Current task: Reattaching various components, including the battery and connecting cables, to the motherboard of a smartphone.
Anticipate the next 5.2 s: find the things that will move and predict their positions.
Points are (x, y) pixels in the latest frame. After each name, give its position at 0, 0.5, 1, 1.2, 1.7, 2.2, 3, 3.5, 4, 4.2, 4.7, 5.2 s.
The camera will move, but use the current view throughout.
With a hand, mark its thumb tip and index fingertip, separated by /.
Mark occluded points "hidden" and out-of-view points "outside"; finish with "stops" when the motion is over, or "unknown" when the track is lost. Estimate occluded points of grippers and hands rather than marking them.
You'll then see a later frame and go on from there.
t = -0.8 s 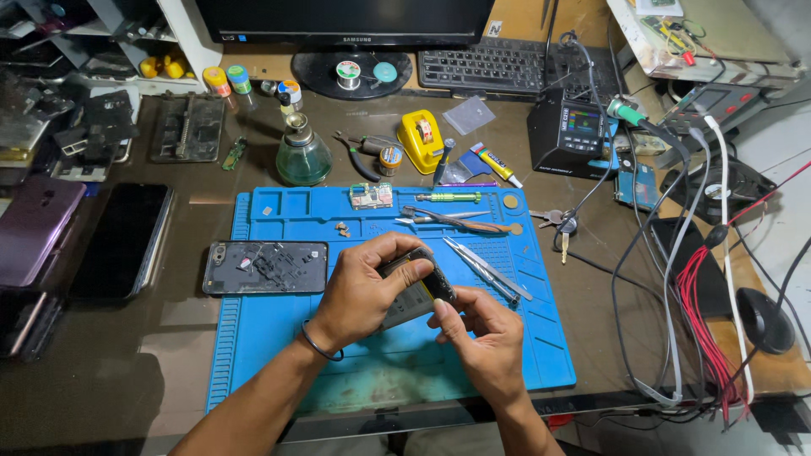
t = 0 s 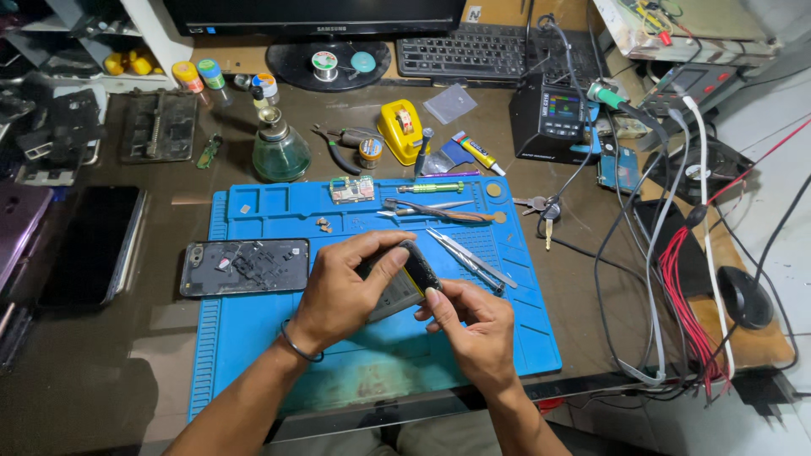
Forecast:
opened smartphone with exposed battery: (393, 280) (384, 298) (387, 311) (384, 311) stops
silver precision screwdriver: (469, 263) (469, 263) (469, 267) (471, 267) (460, 297) (477, 233) (433, 222) (491, 309) (486, 321) stops
left hand: (402, 252)/(415, 239) (416, 345)/(413, 261) (421, 363)/(420, 288) (421, 305)/(409, 260) (419, 298)/(424, 280) (345, 252)/(353, 255) (399, 325)/(373, 272) (387, 351)/(380, 289) (408, 351)/(414, 297) (407, 352)/(415, 297) (408, 349)/(406, 311) (408, 339)/(408, 313)
right hand: (431, 297)/(423, 291) (494, 278)/(490, 268) (479, 286)/(496, 288) (487, 275)/(494, 283) (462, 300)/(463, 296) (472, 236)/(501, 209) (425, 228)/(443, 209) (491, 318)/(514, 314) (486, 331)/(505, 325) stops

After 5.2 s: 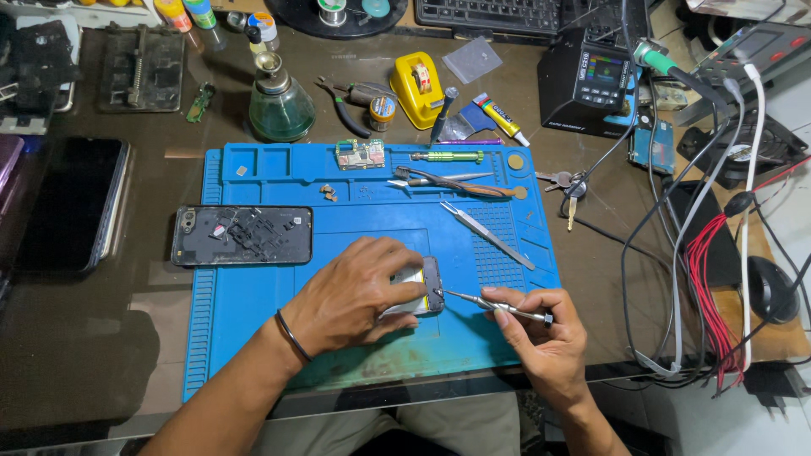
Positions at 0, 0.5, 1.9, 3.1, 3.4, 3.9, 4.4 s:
silver precision screwdriver: (502, 307) (502, 306) (505, 306) (493, 299) (455, 276) (465, 270) (471, 263)
left hand: (417, 322)/(419, 295) (412, 322)/(418, 294) (415, 320)/(438, 287) (415, 325)/(425, 291) (410, 323)/(407, 279) (405, 319)/(399, 281) (389, 317)/(377, 254)
right hand: (502, 318)/(523, 312) (501, 317)/(520, 312) (504, 316)/(524, 310) (469, 306)/(460, 288) (431, 302)/(439, 266) (448, 278)/(439, 249) (466, 268)/(449, 236)

